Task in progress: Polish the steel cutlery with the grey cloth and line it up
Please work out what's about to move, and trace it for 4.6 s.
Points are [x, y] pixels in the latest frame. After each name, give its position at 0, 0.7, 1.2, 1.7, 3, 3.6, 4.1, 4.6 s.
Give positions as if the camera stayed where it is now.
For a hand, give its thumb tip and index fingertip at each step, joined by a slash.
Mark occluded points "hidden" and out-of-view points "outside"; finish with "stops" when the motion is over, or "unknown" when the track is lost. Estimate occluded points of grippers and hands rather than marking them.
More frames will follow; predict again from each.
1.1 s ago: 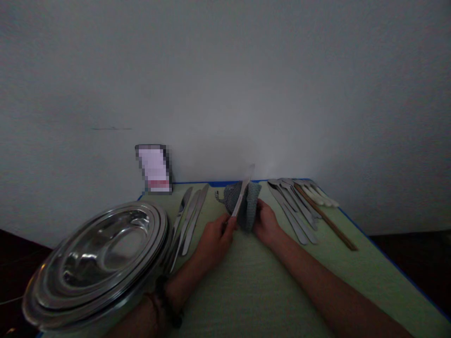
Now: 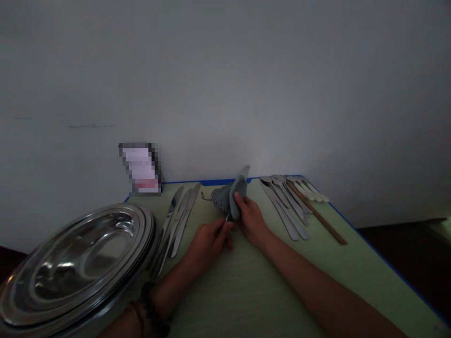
steel table knife: [235, 201] [236, 196] [236, 197] [235, 196] [233, 199] [233, 201] [233, 202] [238, 216]
left hand: [232, 223]/[236, 234] [236, 227]/[230, 246] [229, 217]/[229, 232] [232, 220]/[229, 238] [235, 226]/[230, 246] [239, 233]/[229, 251] [237, 227]/[231, 244] [233, 251]/[226, 265]
right hand: [237, 193]/[231, 198] [225, 204]/[224, 206] unknown

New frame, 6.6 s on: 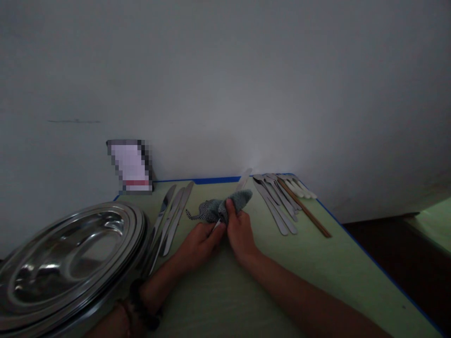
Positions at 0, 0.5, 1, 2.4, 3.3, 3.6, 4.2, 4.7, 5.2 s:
grey cloth: [222, 207] [232, 202] [241, 196] [228, 208] [228, 208] [220, 207] [224, 207] [226, 205] [222, 218]
steel table knife: [230, 203] [243, 205] [230, 188] [270, 204] [269, 209] stops
steel table knife: [178, 217] [178, 217] [178, 217] [178, 217] [178, 217] [178, 217] [192, 217] [192, 225] [195, 227]
left hand: [226, 225]/[217, 247] [231, 235]/[219, 258] [218, 222]/[211, 246] [230, 238]/[237, 222] [222, 229]/[226, 218] [202, 229]/[205, 212] [201, 228]/[198, 212] [190, 233]/[198, 221] [187, 236]/[191, 236]

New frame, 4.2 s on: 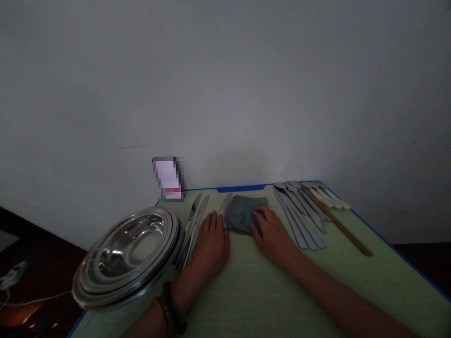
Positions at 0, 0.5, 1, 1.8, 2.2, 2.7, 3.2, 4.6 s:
grey cloth: [245, 213] [247, 211] [244, 223] [252, 215] [251, 211] [264, 202] [254, 215] [236, 208]
steel table knife: [217, 221] [217, 228] [220, 230] [245, 217] [256, 214] [263, 220] [263, 211] [241, 212]
left hand: [225, 231]/[222, 217] [216, 235]/[222, 224] [213, 238]/[216, 239] [243, 232]/[241, 220] [249, 239]/[250, 222] [254, 239]/[248, 244] [257, 241]/[256, 247] [248, 233]/[245, 251]
right hand: [253, 224]/[251, 213] [257, 220]/[254, 206] [259, 222]/[256, 210] [264, 209]/[259, 208] [261, 211]/[258, 203] [275, 198]/[271, 197] [260, 210]/[259, 204] [245, 199]/[238, 201]

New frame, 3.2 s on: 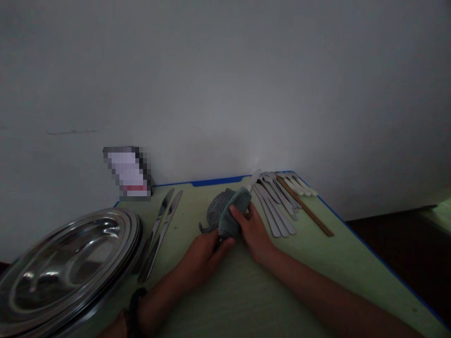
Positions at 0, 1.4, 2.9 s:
grey cloth: [228, 211] [210, 205] [234, 192]
steel table knife: [237, 207] [215, 210] [227, 214]
left hand: [231, 238]/[231, 244] [222, 232]/[219, 251] [222, 242]/[221, 260]
right hand: [234, 206]/[234, 199] [219, 195]/[212, 197] [242, 180]/[231, 184]

